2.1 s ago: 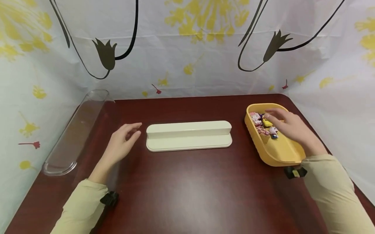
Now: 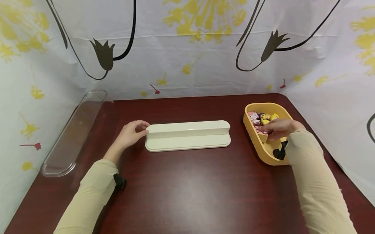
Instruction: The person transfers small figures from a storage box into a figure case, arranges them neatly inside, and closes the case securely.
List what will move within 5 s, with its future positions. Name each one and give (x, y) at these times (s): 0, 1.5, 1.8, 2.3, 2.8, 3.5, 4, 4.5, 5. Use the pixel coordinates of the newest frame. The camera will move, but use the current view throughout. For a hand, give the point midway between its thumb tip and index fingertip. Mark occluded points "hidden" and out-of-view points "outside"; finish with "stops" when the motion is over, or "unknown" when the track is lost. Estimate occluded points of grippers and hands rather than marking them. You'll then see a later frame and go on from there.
pink strawberry bear figure: (261, 131) (264, 129) (264, 125) (265, 112) (247, 98) (203, 105) (183, 119) (169, 132) (160, 138)
right hand: (266, 132) (266, 130) (267, 125) (270, 109) (252, 95) (207, 102) (186, 116) (171, 130) (162, 137)

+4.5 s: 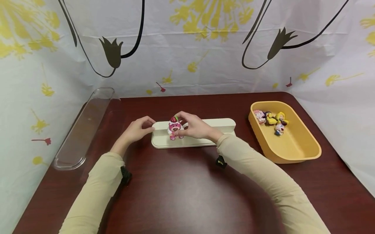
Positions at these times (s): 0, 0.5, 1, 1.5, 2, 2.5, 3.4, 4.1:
pink strawberry bear figure: (175, 129) (166, 135) (164, 137) stops
right hand: (177, 127) (168, 134) (166, 136) (167, 135) (166, 136) (167, 135) (167, 135) (192, 112)

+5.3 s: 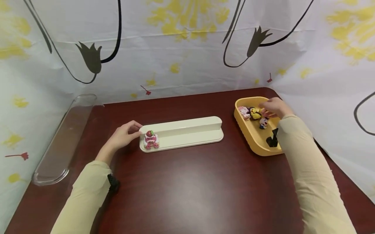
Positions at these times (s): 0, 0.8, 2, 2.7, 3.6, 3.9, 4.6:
small white and blue figure: (264, 122) (263, 125) (259, 125) (255, 126) (253, 115) (249, 106) (204, 104)
right hand: (262, 107) (267, 121) (263, 124) (260, 121) (258, 114) (253, 103) (209, 102)

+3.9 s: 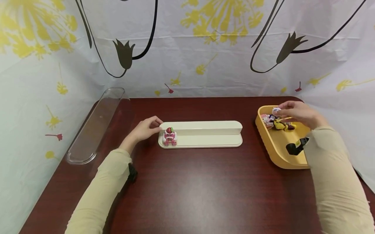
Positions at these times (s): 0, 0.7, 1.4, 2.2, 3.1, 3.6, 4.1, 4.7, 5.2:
small white and blue figure: (275, 114) (229, 108) (201, 121) (187, 134) (183, 137) stops
right hand: (279, 111) (232, 106) (203, 121) (190, 135) (185, 137) (187, 137) stops

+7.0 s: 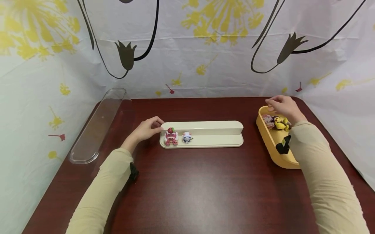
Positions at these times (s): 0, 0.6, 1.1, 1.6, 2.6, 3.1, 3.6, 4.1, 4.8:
pink figure with white bonnet: (268, 121) (268, 121) (267, 121) (267, 122) (266, 124) (266, 120) (267, 107) (251, 99) (217, 114)
right hand: (270, 100) (277, 111) (271, 113) unknown

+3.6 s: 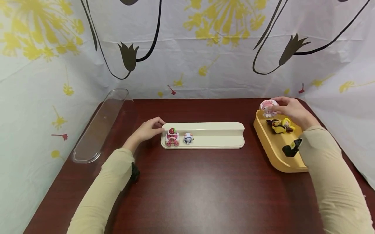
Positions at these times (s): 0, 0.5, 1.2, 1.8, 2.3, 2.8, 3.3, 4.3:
pink figure with white bonnet: (269, 109) (253, 100) (218, 115) (205, 130) (204, 135) stops
right hand: (273, 104) (257, 96) (222, 112) (209, 129) (207, 134) (206, 136) (209, 136) (222, 116)

